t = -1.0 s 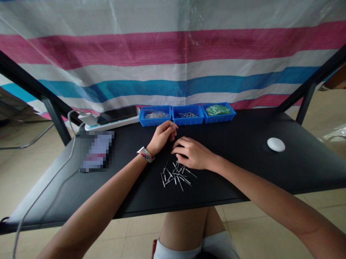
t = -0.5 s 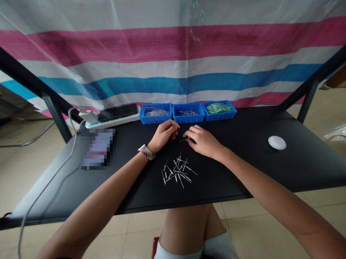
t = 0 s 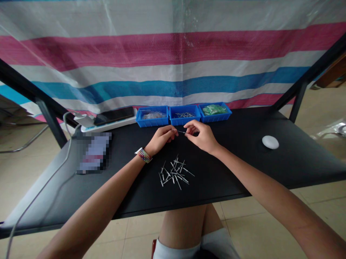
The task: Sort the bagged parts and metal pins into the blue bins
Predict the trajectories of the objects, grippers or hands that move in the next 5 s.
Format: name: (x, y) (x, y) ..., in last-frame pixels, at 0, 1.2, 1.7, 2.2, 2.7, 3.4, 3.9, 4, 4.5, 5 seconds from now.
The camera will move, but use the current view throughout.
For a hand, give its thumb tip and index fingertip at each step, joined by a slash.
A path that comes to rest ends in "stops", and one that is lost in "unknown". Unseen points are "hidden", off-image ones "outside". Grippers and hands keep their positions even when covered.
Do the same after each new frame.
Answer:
thin metal pin: (182, 132) (182, 132) (183, 130) (187, 124) hidden hidden hidden hidden hidden hidden
thin metal pin: hidden hidden hidden hidden (177, 158) (177, 158) (174, 155) (176, 150) (182, 134) (181, 130)
left hand: (178, 130)/(178, 136) (180, 133)/(178, 134) (180, 131)/(177, 132) (180, 133)/(177, 130) (178, 131)/(177, 129) (176, 131)/(177, 130) (177, 130)/(178, 130) (177, 130)/(178, 130) (181, 134)/(180, 134) (181, 134)/(179, 133)
right hand: (185, 134)/(185, 129) (186, 131)/(186, 129) (186, 130)/(186, 128) (192, 122)/(193, 123) (186, 139)/(181, 143) (180, 152)/(179, 155) (180, 152)/(180, 154) (183, 148)/(182, 150) (181, 137)/(183, 137) (183, 133)/(183, 133)

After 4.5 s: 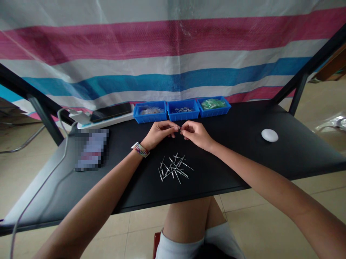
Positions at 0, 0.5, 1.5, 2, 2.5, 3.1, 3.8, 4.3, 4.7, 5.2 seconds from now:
right hand: (179, 132)/(181, 132) (180, 128)/(180, 128) (183, 124)/(186, 124) (183, 123)/(186, 123) (183, 125)/(185, 123) (183, 125)/(183, 125) (183, 127)/(185, 125) (183, 124)/(182, 125) (181, 127)/(184, 125) (182, 127)/(184, 124)

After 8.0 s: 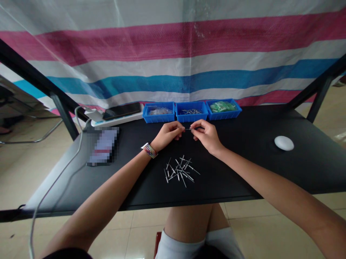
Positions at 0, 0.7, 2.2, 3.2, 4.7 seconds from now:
thin metal pin: hidden hidden hidden (183, 146) (189, 130)
right hand: (191, 130)/(192, 128) (190, 129)/(192, 129) (200, 117)/(198, 113) (190, 144)/(189, 146) (192, 130)/(194, 129)

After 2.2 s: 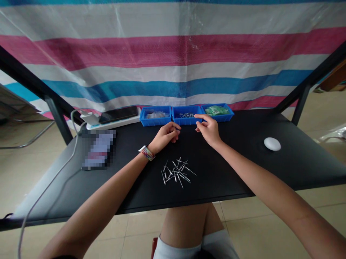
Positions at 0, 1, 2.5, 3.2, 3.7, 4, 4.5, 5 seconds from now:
thin metal pin: hidden (180, 148) (185, 133) (185, 134) (185, 132) (186, 134) (186, 133) (185, 130)
right hand: (195, 121)/(194, 117) (187, 146)/(185, 148) (188, 133)/(190, 132) (187, 131)/(189, 132) (188, 132)/(190, 129) (188, 131)/(190, 129) (190, 131)/(191, 127) (189, 129)/(192, 126)

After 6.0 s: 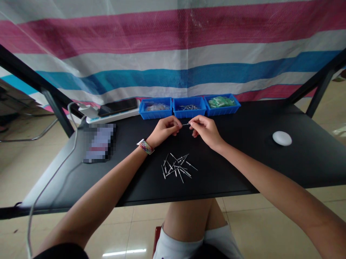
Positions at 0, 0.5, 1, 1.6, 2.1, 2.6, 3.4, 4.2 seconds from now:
thin metal pin: hidden hidden hidden hidden hidden hidden (179, 151) (185, 125)
right hand: (189, 123)/(190, 124) (190, 126)/(191, 126) (187, 125)/(187, 125) (189, 121)/(193, 122) (196, 121)/(193, 122) (183, 155)/(183, 156) (182, 150)/(183, 151) (188, 123)/(189, 124)

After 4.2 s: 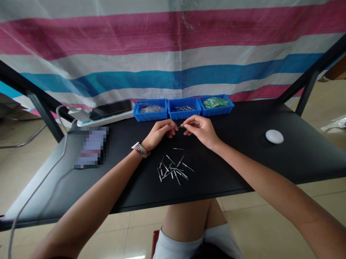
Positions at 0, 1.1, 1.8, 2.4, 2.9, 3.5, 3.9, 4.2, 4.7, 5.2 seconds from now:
thin metal pin: (178, 149) (178, 149) (178, 149) (178, 149) (178, 149) (178, 149) (178, 149) (177, 150) (179, 139) (180, 128)
right hand: (183, 125)/(184, 126) (185, 127)/(186, 126) (183, 128)/(185, 124) (182, 127)/(184, 125) (184, 128)/(185, 123) (187, 120)/(189, 121) (195, 113)/(193, 114) (177, 148)/(177, 147) (181, 135)/(183, 134) (181, 129)/(186, 127)

